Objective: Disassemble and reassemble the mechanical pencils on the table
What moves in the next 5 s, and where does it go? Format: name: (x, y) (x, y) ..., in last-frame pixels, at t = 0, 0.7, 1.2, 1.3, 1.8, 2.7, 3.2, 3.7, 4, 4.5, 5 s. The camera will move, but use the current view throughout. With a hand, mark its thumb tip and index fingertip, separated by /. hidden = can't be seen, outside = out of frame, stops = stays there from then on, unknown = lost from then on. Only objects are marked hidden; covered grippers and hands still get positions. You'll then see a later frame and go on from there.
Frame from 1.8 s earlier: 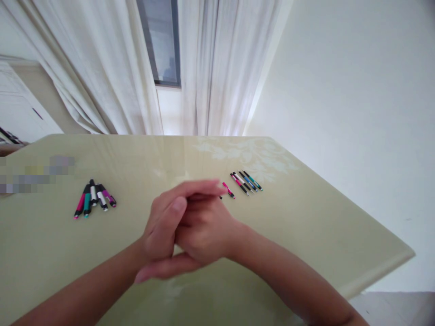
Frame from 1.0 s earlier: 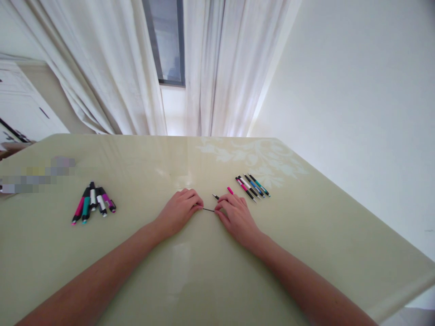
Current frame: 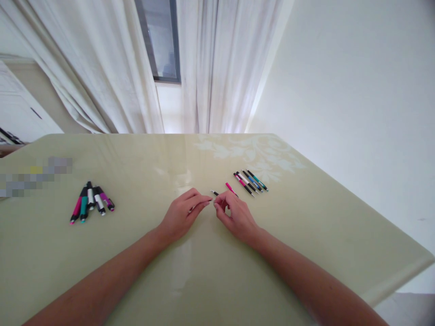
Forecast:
black pencil grip section: (215, 193) (215, 193) (215, 193) (215, 193) (215, 193) (222, 196) (224, 195) (227, 191) (226, 195) (221, 201) (221, 206)
thin pencil refill: (203, 204) (202, 204) (201, 204) (201, 205) (203, 207) hidden hidden hidden hidden hidden (211, 212)
left hand: (206, 202)/(212, 200) (207, 203)/(212, 201) (207, 203)/(211, 201) (207, 204)/(211, 201) (207, 206)/(210, 204) (201, 201)/(208, 197) (210, 212)/(215, 208) (210, 214)/(219, 206) (203, 205)/(212, 200) (202, 204)/(210, 198) (209, 214)/(218, 205)
right hand: (217, 205)/(217, 206) (219, 204)/(218, 205) (219, 204)/(218, 205) (219, 204)/(218, 205) (216, 205)/(215, 208) (224, 200)/(220, 196) (222, 197)/(218, 194) (227, 192)/(219, 186) (221, 196)/(219, 194) (217, 202)/(215, 202) (211, 209)/(215, 204)

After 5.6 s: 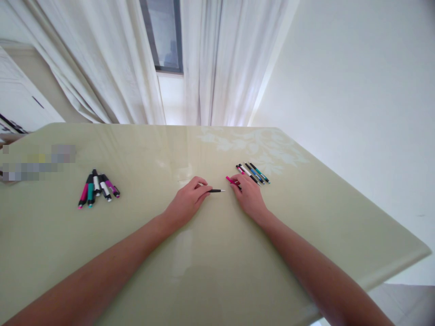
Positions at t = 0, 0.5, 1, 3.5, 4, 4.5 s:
pink pencil barrel: (233, 183) (229, 183) (226, 184) (224, 195) stops
black pencil grip section: (215, 191) (206, 179) (207, 187) (210, 195) stops
thin pencil refill: (223, 191) (215, 176) (218, 185) hidden hidden hidden
left hand: (208, 192)/(213, 190) (202, 183)/(206, 182) (205, 188)/(208, 187) unknown
right hand: (232, 184)/(230, 182) (230, 187)/(223, 180) (228, 187)/(219, 183) (218, 195)/(218, 196) stops

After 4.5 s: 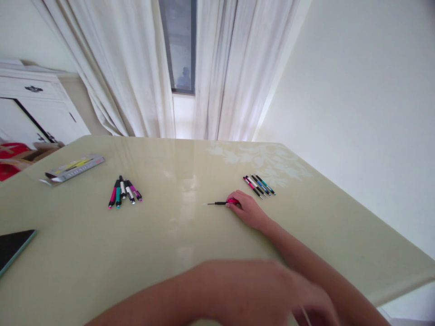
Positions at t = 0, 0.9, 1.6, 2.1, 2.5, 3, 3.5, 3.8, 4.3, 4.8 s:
pink pencil barrel: (234, 202) (232, 201) (227, 211) (234, 200) (228, 203) (225, 205) (224, 199) (228, 199) (222, 201) (226, 203)
black pencil grip section: (220, 203) (221, 200) (218, 204) (209, 199) (215, 201) stops
left hand: (291, 305)/(284, 292) (218, 200)/(218, 202) (217, 195)/(222, 199) (219, 198)/(222, 201) (221, 202)/(223, 204) (220, 205)/(222, 202) (221, 199)/(222, 201) (221, 197)/(221, 203) (221, 200)/(220, 201) (219, 202)/(219, 205)
right hand: (228, 204)/(228, 204) (230, 202)/(229, 203) (223, 211)/(221, 209) (230, 198)/(226, 202) (224, 203)/(220, 203) (226, 206)/(222, 205) (227, 201)/(222, 200) (226, 200)/(225, 200) (223, 201)/(224, 202) (223, 202)/(221, 201)

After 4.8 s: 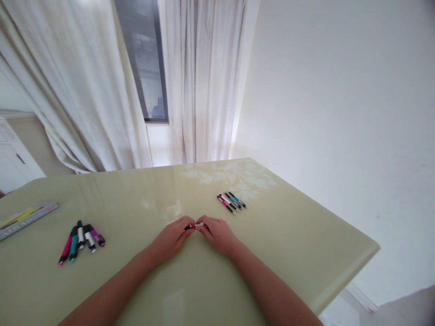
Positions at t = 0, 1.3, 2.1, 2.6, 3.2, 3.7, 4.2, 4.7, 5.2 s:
pink pencil barrel: (200, 226) (199, 226) (199, 225) (200, 225) (204, 219) (206, 220) (202, 221) (199, 228) (198, 227)
black pencil grip section: (190, 226) hidden (186, 224) (187, 226) (193, 218) (194, 221) (190, 220) (186, 229) (184, 227)
left hand: (193, 227)/(194, 230) (194, 227)/(194, 227) (192, 225)/(192, 225) (192, 226)/(191, 225) (187, 218)/(188, 219) (187, 219)/(184, 230) (183, 213)/(179, 236) (193, 230)/(195, 230) (192, 229)/(194, 228)
right hand: (197, 226)/(196, 225) (200, 223)/(202, 229) (201, 222)/(209, 237) (203, 218)/(207, 236) (208, 210)/(208, 231) (209, 211)/(209, 229) (205, 220)/(206, 224) (200, 227)/(203, 226) (198, 228)/(199, 229)

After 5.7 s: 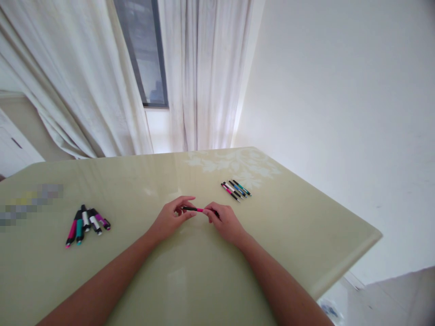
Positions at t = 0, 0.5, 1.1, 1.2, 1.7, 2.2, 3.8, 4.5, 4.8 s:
pink pencil barrel: (203, 211) (205, 210) (205, 208) (205, 209) (206, 208) (207, 207) (252, 184) (249, 188) (246, 188)
black pencil grip section: (191, 208) (195, 207) (196, 206) (196, 209) (197, 207) (197, 206) (244, 180) (241, 184) (237, 183)
purple pencil barrel: (102, 220) (102, 220) (102, 220) (102, 220) (102, 220) (102, 220) (102, 220) (113, 210) (130, 202)
left hand: (194, 209)/(195, 203) (190, 202)/(189, 209) (191, 203)/(192, 207) (192, 205)/(192, 211) (192, 205)/(192, 210) (191, 205)/(192, 214) unknown
right hand: (204, 211)/(204, 217) (208, 208)/(208, 216) (209, 207)/(209, 215) (209, 207)/(209, 216) (210, 206)/(210, 217) (210, 204)/(210, 214) (251, 185)/(252, 182) (249, 186)/(250, 187) (247, 188)/(248, 188)

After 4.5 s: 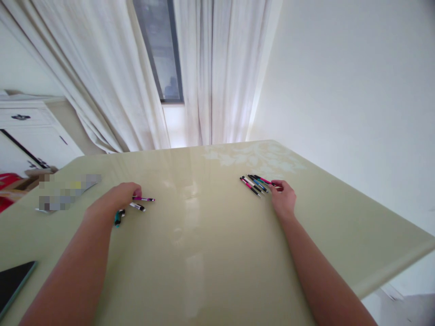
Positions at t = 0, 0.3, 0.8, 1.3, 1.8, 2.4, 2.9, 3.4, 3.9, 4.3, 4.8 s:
purple pencil barrel: (143, 199) (157, 192) (235, 210) (230, 204) (226, 202) (222, 200) (224, 202) (226, 201) (224, 199) (225, 198) (232, 194)
black pencil grip section: hidden hidden hidden (219, 205) (214, 201) (215, 200) (213, 202) (213, 201) (212, 201) (207, 200) (203, 198)
left hand: (134, 201)/(137, 199) (148, 193)/(150, 194) (223, 211)/(229, 213) (214, 199)/(214, 214) (220, 201)/(218, 205) (214, 197)/(212, 199) (212, 196)/(211, 209) (215, 199)/(214, 194) (211, 194)/(211, 211) (207, 200)/(215, 200) (209, 197)/(210, 199)
right hand: (270, 181)/(271, 182) (268, 183)/(269, 183) (239, 194)/(236, 193) (226, 206)/(226, 210) (227, 204)/(224, 207) (221, 198)/(226, 207) (217, 204)/(227, 208) (217, 203)/(223, 207) (219, 201)/(220, 202) (224, 199)/(219, 199) (228, 195)/(226, 194)

